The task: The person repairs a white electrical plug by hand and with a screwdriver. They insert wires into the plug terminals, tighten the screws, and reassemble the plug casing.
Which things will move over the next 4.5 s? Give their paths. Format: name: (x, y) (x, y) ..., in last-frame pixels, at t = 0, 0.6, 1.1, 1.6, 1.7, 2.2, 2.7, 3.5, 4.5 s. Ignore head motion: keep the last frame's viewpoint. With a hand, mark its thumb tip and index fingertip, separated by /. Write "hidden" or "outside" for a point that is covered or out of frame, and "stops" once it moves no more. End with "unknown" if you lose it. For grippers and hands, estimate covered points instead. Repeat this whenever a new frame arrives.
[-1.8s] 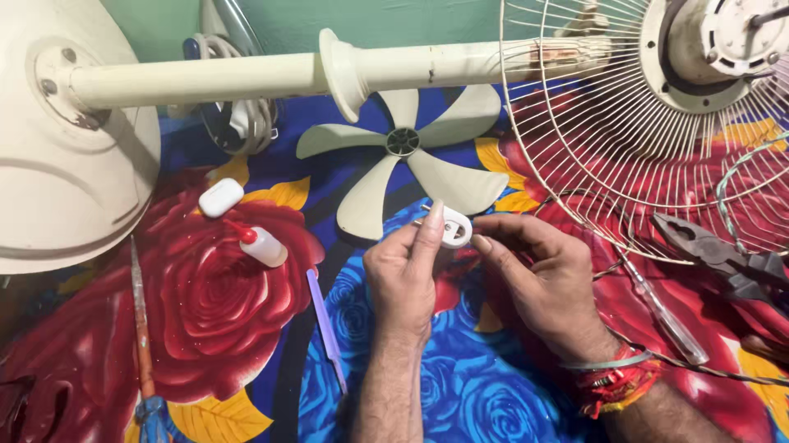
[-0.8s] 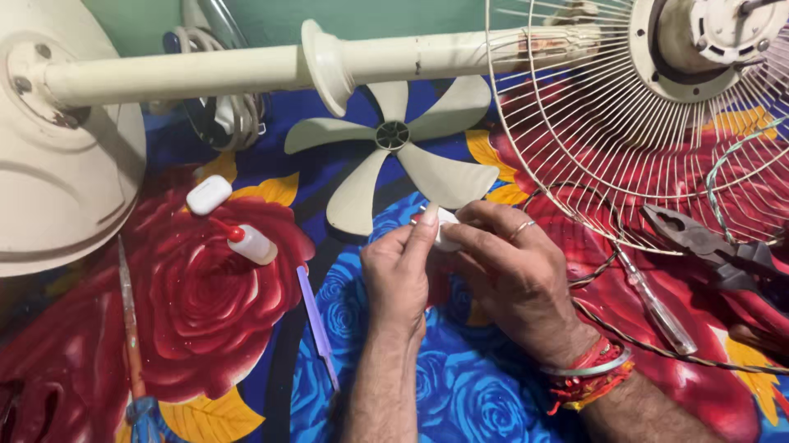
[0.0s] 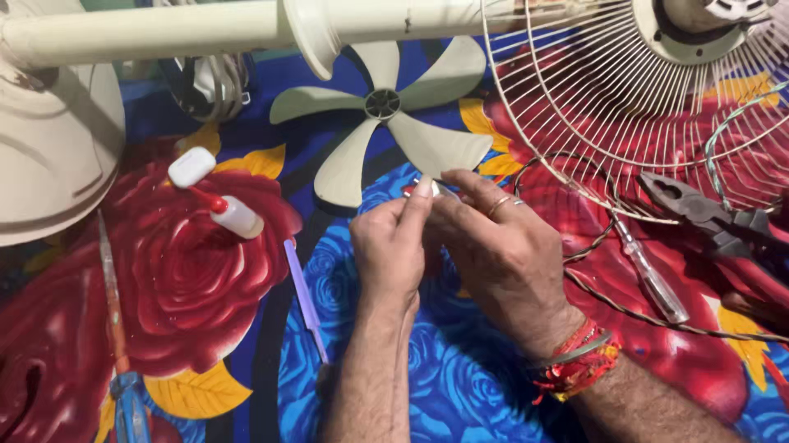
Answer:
white two-pin electrical plug: (433, 192) (446, 193) (444, 191) (479, 183) (493, 177) (485, 195) (486, 191) (477, 193) (476, 195)
left hand: (425, 186)/(438, 202) (427, 174)/(445, 190) (427, 177)/(448, 188) (433, 169)/(448, 194) (441, 184)/(432, 193) (475, 234)/(475, 228) (454, 198)/(448, 183) (480, 212)/(483, 189) (484, 227)/(474, 191)
right hand: (441, 228)/(433, 194) (459, 227)/(463, 177) (450, 216)/(447, 187) (485, 182)/(482, 178) (496, 171)/(482, 177) (488, 183)/(486, 207) (488, 180)/(482, 209) (481, 189)/(478, 216) (485, 184)/(480, 211)

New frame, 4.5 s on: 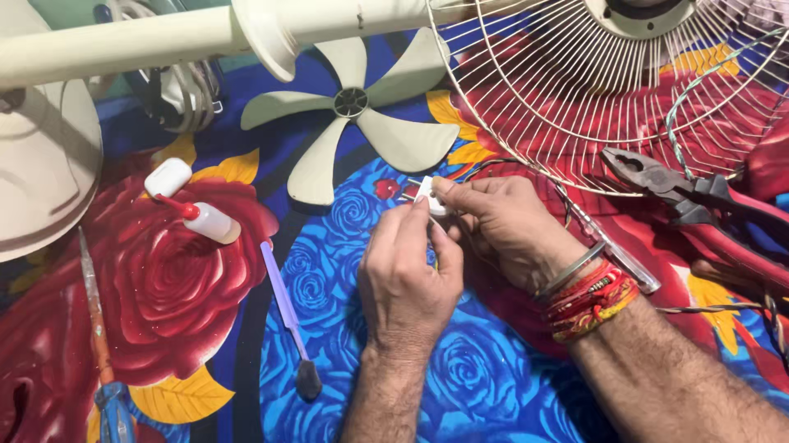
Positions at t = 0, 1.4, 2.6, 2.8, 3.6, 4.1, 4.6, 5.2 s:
white two-pin electrical plug: (432, 196) (429, 197) (421, 195) (421, 184) (416, 187) (425, 181) (415, 179) (392, 188)
left hand: (438, 227)/(424, 192) (411, 242)/(433, 184) (385, 205)/(377, 189) (406, 190)/(431, 180) (398, 193)/(412, 204) (423, 229)/(403, 176) (439, 237)/(413, 176) (384, 193)/(403, 181)
right hand: (442, 183)/(440, 211) (442, 183)/(440, 207) (432, 181)/(427, 209) (434, 174)/(427, 202) (414, 196)/(420, 185) (437, 172)/(426, 194) (427, 185)/(420, 189) (397, 225)/(382, 195)

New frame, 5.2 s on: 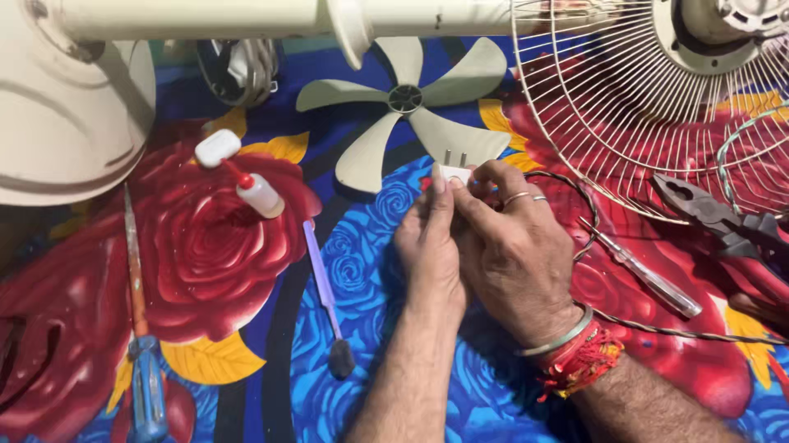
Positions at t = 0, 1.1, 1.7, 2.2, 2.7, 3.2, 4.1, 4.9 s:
white two-pin electrical plug: (452, 180) (447, 184) (428, 178) (434, 177) (437, 180) stops
clear-handled tester screwdriver: (648, 274) (647, 274) (522, 169) (526, 191) (526, 193) (511, 194) (510, 194) (517, 196)
left hand: (440, 184)/(457, 176) (432, 182)/(443, 177) (416, 178)/(421, 169) (424, 181)/(427, 172) (424, 181)/(431, 177) stops
right hand: (457, 213)/(450, 183) (650, 298)/(669, 283) (521, 172)/(536, 146) (526, 202)/(553, 173) (522, 202)/(552, 180) (506, 202)/(530, 182) (506, 202)/(527, 185) (514, 205)/(541, 188)

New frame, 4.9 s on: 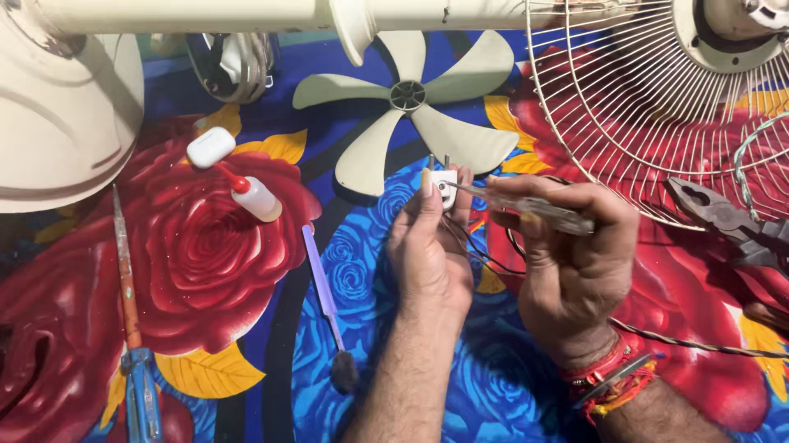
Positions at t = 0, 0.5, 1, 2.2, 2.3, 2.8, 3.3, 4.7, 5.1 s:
clear-handled tester screwdriver: (529, 207) (527, 209) (525, 204) (531, 198) (527, 197) (486, 209) (498, 214) (498, 224) (500, 222)
right hand: (527, 217)/(557, 200) (524, 215)/(551, 197) (523, 211)/(550, 195) (527, 201)/(561, 190) (523, 204)/(555, 188) (492, 217)/(500, 204) (485, 207)/(503, 206) (475, 220)/(492, 209) (479, 219)/(492, 208)

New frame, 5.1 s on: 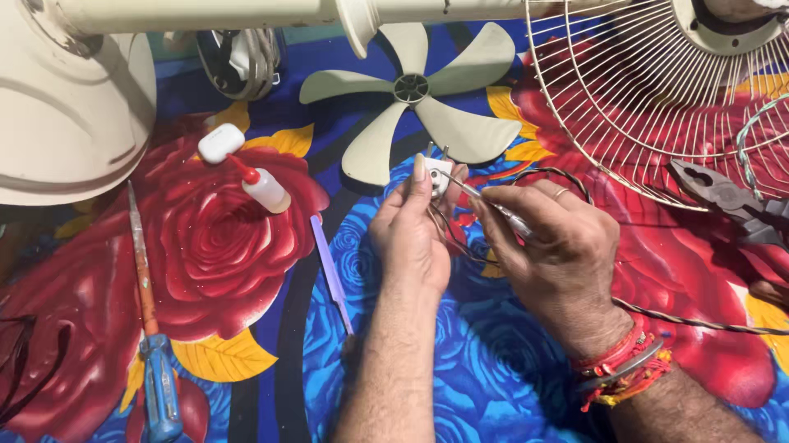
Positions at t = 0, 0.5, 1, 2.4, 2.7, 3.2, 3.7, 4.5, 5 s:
clear-handled tester screwdriver: (497, 209) (494, 215) (484, 207) (478, 205) (481, 206) (482, 208) (485, 209) stops
left hand: (426, 176)/(433, 168) (425, 175)/(437, 170) (433, 174)/(439, 167) (427, 172)/(433, 168) (427, 173)/(433, 168) (426, 174)/(432, 168) (427, 172)/(433, 165) (433, 171)/(439, 168) (443, 175)/(449, 167)
right hand: (477, 207)/(489, 196) (474, 208)/(485, 196) (476, 206)/(484, 197) (474, 218)/(481, 194) (474, 215)/(480, 191) (476, 213)/(483, 192) (475, 219)/(482, 195) (479, 219)/(486, 196) (491, 217)/(495, 197)

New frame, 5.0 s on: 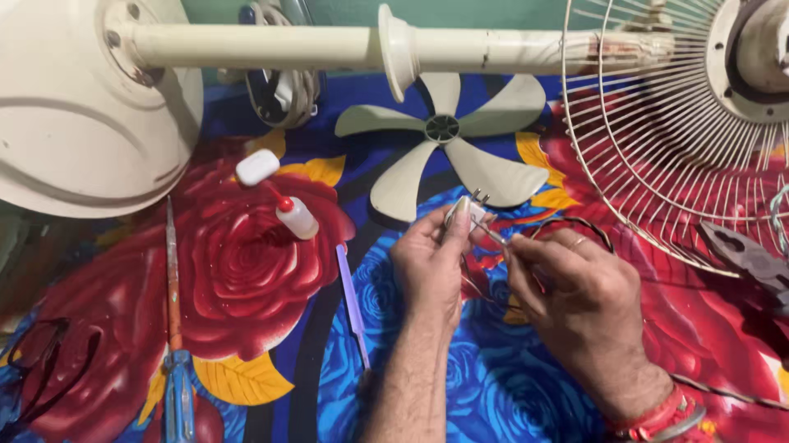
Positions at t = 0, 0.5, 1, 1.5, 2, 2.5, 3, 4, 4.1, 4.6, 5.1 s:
white two-pin electrical plug: (470, 214) (469, 219) (478, 216) (479, 221) (470, 219) (474, 216) (477, 219) (498, 234) (500, 235) (517, 231) (523, 237)
left hand: (465, 212)/(470, 205) (478, 217)/(476, 208) (471, 217)/(480, 209) (467, 223)/(473, 213) (452, 231)/(460, 213) (458, 224)/(467, 210) (460, 227)/(471, 212) (476, 229)/(499, 223) (481, 231)/(503, 225) (516, 265)/(507, 235) (511, 272)/(512, 238)
right hand: (512, 259)/(517, 240) (510, 246)/(516, 269) (505, 260)/(524, 256) (516, 256)/(513, 259) (514, 254)/(512, 249) (502, 262)/(515, 244) (516, 252)/(509, 265) (516, 233)/(508, 210) (513, 231)/(502, 221) (534, 220)/(513, 229) (535, 221)/(515, 229)

